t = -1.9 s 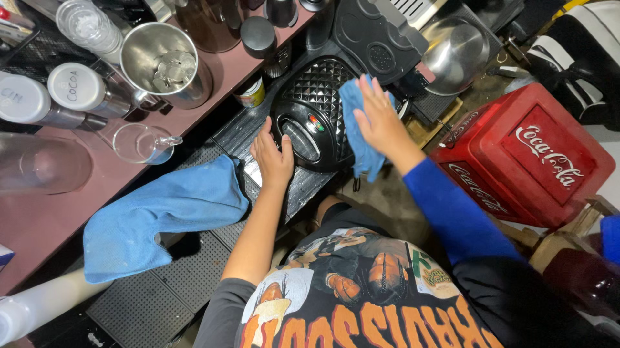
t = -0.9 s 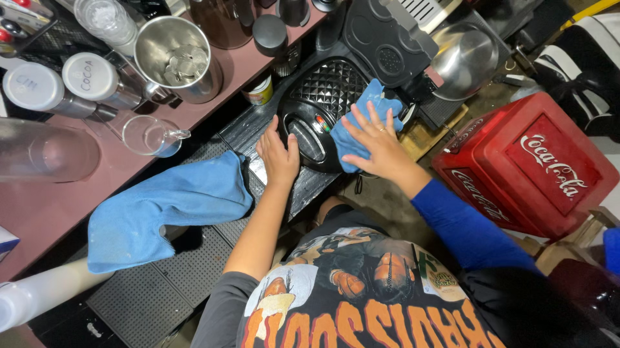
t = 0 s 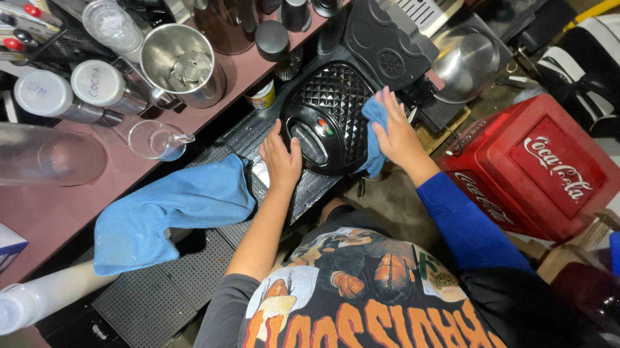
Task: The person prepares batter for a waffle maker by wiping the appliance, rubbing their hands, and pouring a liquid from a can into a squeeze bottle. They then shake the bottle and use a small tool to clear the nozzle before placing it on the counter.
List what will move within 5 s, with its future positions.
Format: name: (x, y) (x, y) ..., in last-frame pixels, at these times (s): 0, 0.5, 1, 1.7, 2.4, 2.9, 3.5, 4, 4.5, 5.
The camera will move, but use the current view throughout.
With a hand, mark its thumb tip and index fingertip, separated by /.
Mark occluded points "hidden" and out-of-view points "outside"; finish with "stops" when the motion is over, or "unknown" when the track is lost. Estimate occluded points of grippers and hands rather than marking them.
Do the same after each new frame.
small blue cloth: (375, 133) (342, 113) (349, 161) (296, 212) (277, 225) (282, 226) (318, 225) (315, 242) outside outside
black donut waffle maker: (327, 118) (327, 118) (327, 118) (336, 119) (346, 115) (375, 93) (376, 88) stops
left hand: (296, 141)/(277, 121) (287, 139)/(276, 126) (277, 137)/(268, 120) (295, 215)/(282, 193) (274, 224)/(257, 200) (277, 221)/(263, 199) (304, 221)/(283, 199) (309, 240)/(286, 227) outside outside
right hand: (375, 125)/(385, 91) (291, 137)/(280, 103) (349, 198)/(329, 185) (308, 172)/(300, 149) (318, 135)/(315, 116) (457, 11)/(461, 15) (486, 8)/(484, 2) (328, 218)/(298, 212) (285, 331)/(250, 327) outside

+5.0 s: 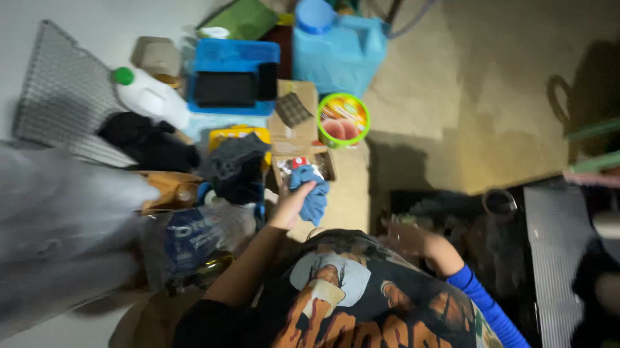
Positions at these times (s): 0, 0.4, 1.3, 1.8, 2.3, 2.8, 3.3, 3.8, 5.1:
small blue cloth: (310, 191) (246, 139) (197, 160) hidden hidden hidden hidden hidden hidden
left hand: (312, 181)/(309, 172) (252, 132)/(233, 125) (352, 193)/(341, 159) (550, 345)/(528, 313) outside outside outside outside/(619, 335) outside
right hand: (384, 241)/(386, 222) (368, 223)/(369, 206) (393, 233)/(404, 204) (540, 336)/(546, 321) outside outside outside outside outside

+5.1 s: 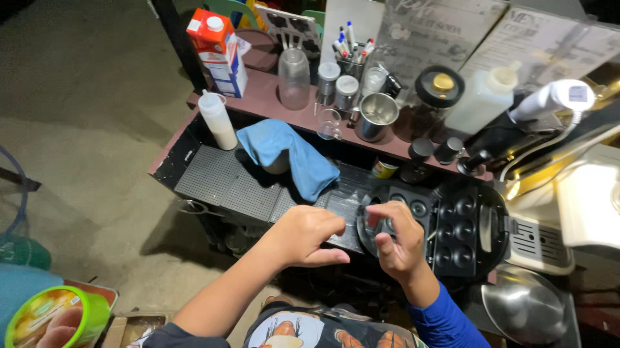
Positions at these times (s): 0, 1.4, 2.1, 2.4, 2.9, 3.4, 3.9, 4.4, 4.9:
left hand: (350, 261)/(334, 235) (340, 210)/(361, 192) (373, 201)/(384, 158) (353, 185)/(364, 161) (319, 134)/(356, 140) (386, 216)/(409, 189) (355, 160)/(361, 128) (351, 218)/(349, 213) (347, 234)/(332, 218)
right hand: (376, 234)/(370, 209) (351, 135)/(309, 133) (337, 138)/(298, 132) (425, 121)/(351, 114) (318, 195)/(323, 158) (378, 150)/(338, 139) (432, 184)/(412, 158) (378, 201)/(356, 175) (362, 240)/(343, 193)

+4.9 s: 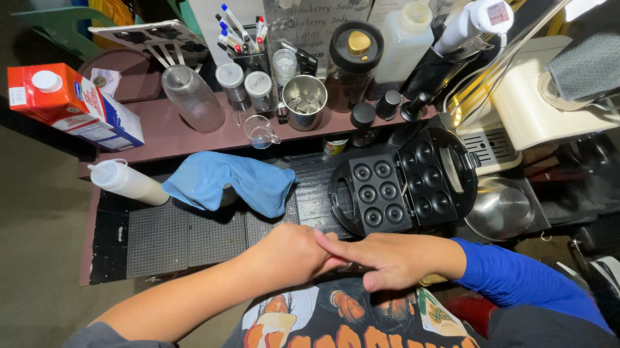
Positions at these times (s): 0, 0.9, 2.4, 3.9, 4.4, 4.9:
large blue towel: (231, 180) (231, 180) (221, 180) (214, 179) stops
yellow-labelled tin can: hidden hidden (265, 192) (282, 199) (289, 199) (293, 183)
left hand: (341, 264)/(319, 252) (303, 237)/(314, 247) (270, 210)/(272, 205) (227, 220)/(242, 217) (236, 220)/(250, 219) (236, 220)/(249, 220)
right hand: (367, 287)/(319, 229) (336, 268)/(301, 221) (289, 163)/(291, 159) (286, 216)/(286, 176) (291, 217)/(297, 175) (294, 202)/(305, 159)

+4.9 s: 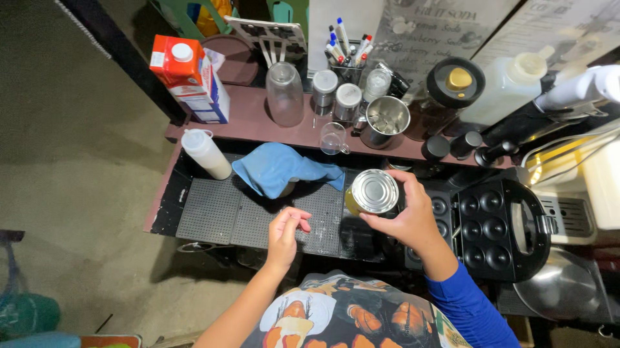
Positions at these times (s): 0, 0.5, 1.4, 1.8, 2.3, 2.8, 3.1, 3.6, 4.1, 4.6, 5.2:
yellow-labelled tin can: (371, 193) (372, 190) (384, 184) (380, 188) (334, 206) (316, 206) stops
translucent squeeze bottle: (206, 155) (206, 155) (206, 155) (212, 156) (205, 195) (292, 231) (301, 238) (310, 238) (306, 234) (297, 247) (244, 282)
squeeze bottle nozzle cap: (195, 141) (195, 141) (195, 141) (202, 143) (195, 186) (290, 227) (295, 233) (294, 231) (289, 222) (286, 234) (235, 261)
left hand: (297, 214)/(308, 218) (300, 215)/(309, 217) (239, 185)/(243, 185) (226, 157)/(181, 147) (224, 193)/(197, 180) (308, 238)/(289, 213) (310, 248)/(306, 220) (307, 254)/(316, 222) (312, 255)/(318, 220) (303, 265)/(316, 233) (231, 299)/(266, 300)
right hand: (366, 213)/(388, 174) (370, 211)/(392, 169) (379, 206)/(404, 167) (377, 208)/(397, 165) (328, 221)/(345, 191) (303, 250)/(313, 201) (291, 251)/(304, 226) (299, 271)/(288, 253) (289, 283)/(288, 223) (306, 261)/(286, 242) (260, 308)/(252, 293)

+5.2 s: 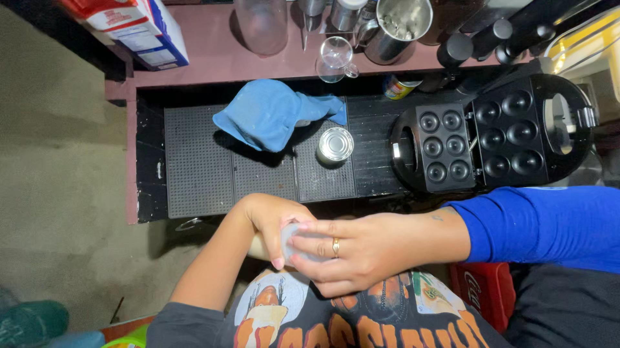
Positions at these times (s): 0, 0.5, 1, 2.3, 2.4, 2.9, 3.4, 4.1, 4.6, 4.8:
yellow-labelled tin can: (334, 147) (334, 147) (334, 147) (349, 149) (353, 147) (365, 148) (373, 142) (383, 138) (392, 135) (393, 137)
translucent squeeze bottle: (283, 246) (309, 220) (309, 219) (284, 167) stops
squeeze bottle nozzle cap: (298, 244) (325, 219) (364, 210) (370, 111) stops
left hand: (277, 268)/(311, 257) (326, 240)/(324, 202) (314, 243)/(321, 213) (305, 176)/(284, 150) (304, 177)/(285, 151) (305, 176)/(285, 151) (309, 175)/(284, 147) stops
right hand: (328, 278)/(315, 266) (333, 210)/(343, 200) (383, 229)/(359, 203) (344, 170)/(360, 133) (346, 170)/(363, 133) (357, 173)/(373, 136) (364, 165)/(385, 129) (373, 161)/(395, 124) (378, 156)/(404, 116) (379, 159)/(403, 112)

